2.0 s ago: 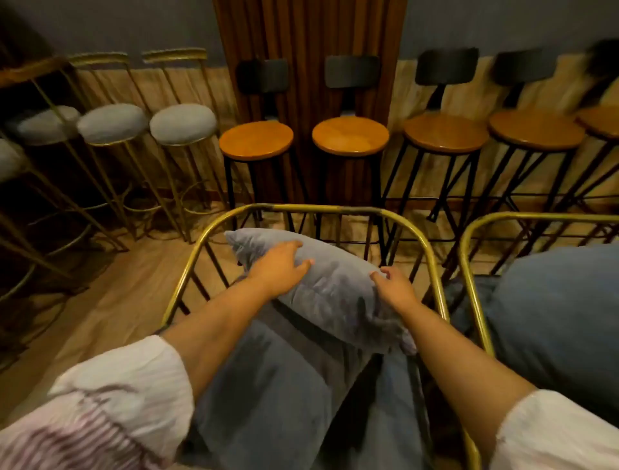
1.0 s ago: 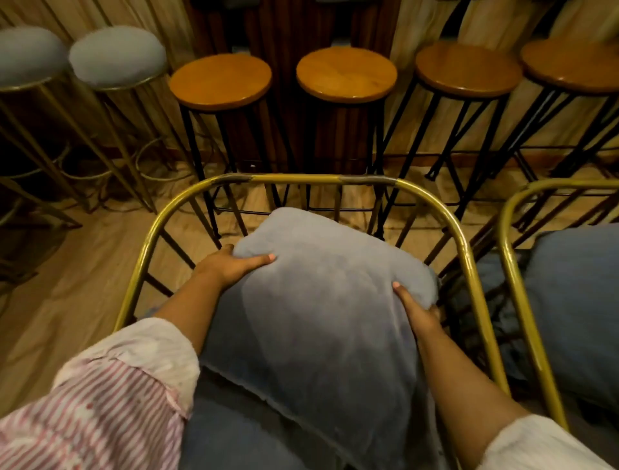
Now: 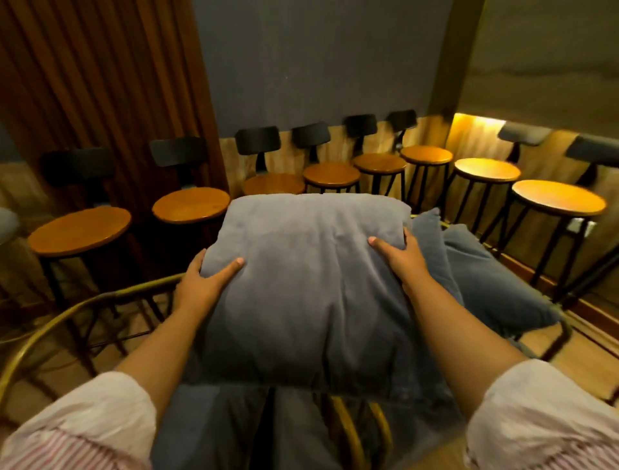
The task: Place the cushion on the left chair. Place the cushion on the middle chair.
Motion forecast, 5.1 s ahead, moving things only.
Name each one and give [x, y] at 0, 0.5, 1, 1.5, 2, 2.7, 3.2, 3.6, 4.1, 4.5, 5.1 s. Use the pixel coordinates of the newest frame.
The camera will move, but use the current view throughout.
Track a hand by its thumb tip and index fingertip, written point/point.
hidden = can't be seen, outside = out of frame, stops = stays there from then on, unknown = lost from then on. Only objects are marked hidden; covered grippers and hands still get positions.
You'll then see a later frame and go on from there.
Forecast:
gray velvet cushion: [314, 296] [403, 249] [420, 270] [426, 266] [294, 366] [294, 366] [294, 366] [294, 366] [294, 366] [294, 366] [400, 274]
gray velvet cushion: [208, 431] [208, 431] [208, 431] [208, 431] [208, 431] outside outside outside outside outside outside
left hand: [241, 257]/[207, 244] [345, 241]/[320, 241] [387, 275]/[356, 269] [358, 295]/[341, 288] [167, 431]/[151, 424] outside outside outside outside [193, 381]/[179, 380] [352, 265]/[337, 267]
right hand: [368, 232]/[402, 222] [423, 198]/[443, 189] [412, 232]/[421, 214] [377, 265]/[378, 256] [225, 381]/[233, 363] [208, 415]/[251, 404] [215, 408]/[246, 396] [224, 402]/[245, 376] [241, 420]/[260, 395] [267, 352]/[271, 350] [416, 227]/[445, 217]

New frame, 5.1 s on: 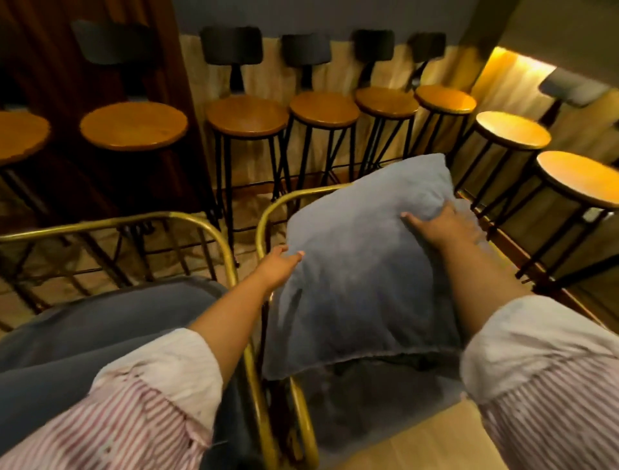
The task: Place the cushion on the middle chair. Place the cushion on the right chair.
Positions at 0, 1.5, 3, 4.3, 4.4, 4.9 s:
gray velvet cushion: [368, 271] [208, 287] [124, 262] [115, 255] stops
gray velvet cushion: hidden [365, 270] [365, 270] [365, 270] [365, 270] [362, 290]
left hand: [304, 252]/[288, 248] [50, 215]/[20, 218] outside [334, 306]/[319, 309] [362, 291]/[338, 296] [355, 264]/[337, 264]
right hand: [403, 211]/[447, 200] [272, 215]/[312, 210] [122, 230]/[159, 232] [413, 337]/[439, 306] [439, 323]/[459, 296] [417, 251]/[442, 239]

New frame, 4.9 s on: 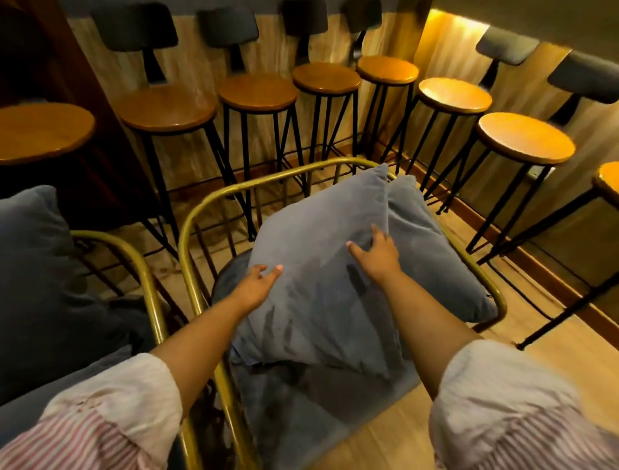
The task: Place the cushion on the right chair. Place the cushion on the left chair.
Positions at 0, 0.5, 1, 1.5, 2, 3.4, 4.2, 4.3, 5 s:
gray velvet cushion: [319, 281] [333, 296] [332, 299] [328, 272] [192, 339] [9, 444] stops
gray velvet cushion: [435, 252] [435, 252] [435, 252] [435, 252] [435, 252] [435, 252] [435, 252] [435, 252] [379, 272]
left hand: [280, 264]/[266, 265] [273, 252]/[256, 251] [268, 260]/[251, 265] [255, 230]/[218, 223] outside outside [365, 261]/[337, 250] [354, 252]/[328, 245] [337, 267]/[306, 282]
right hand: [346, 241]/[375, 223] [357, 243]/[397, 226] [366, 251]/[405, 237] [408, 220]/[439, 211] [213, 311]/[260, 274] [130, 435]/[150, 403] [433, 259]/[455, 237] [425, 252]/[448, 234] [413, 239]/[437, 221]

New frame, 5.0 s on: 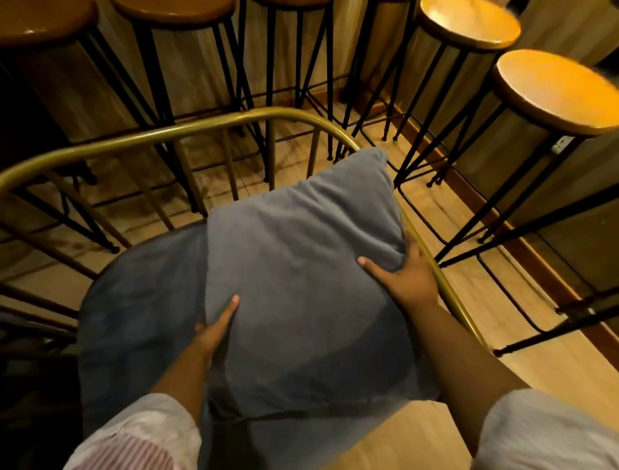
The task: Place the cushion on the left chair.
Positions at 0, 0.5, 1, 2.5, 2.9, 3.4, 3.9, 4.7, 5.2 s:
gray velvet cushion: outside outside outside outside outside outside outside [212, 240] [217, 147]
gray velvet cushion: [311, 296] [288, 316] [265, 361] [257, 285] stops
left hand: [241, 291]/[205, 302] [187, 323]/[177, 334] [164, 403]/[108, 401] unknown
right hand: [359, 258]/[406, 226] [350, 263]/[374, 232] [326, 309]/[345, 269] unknown

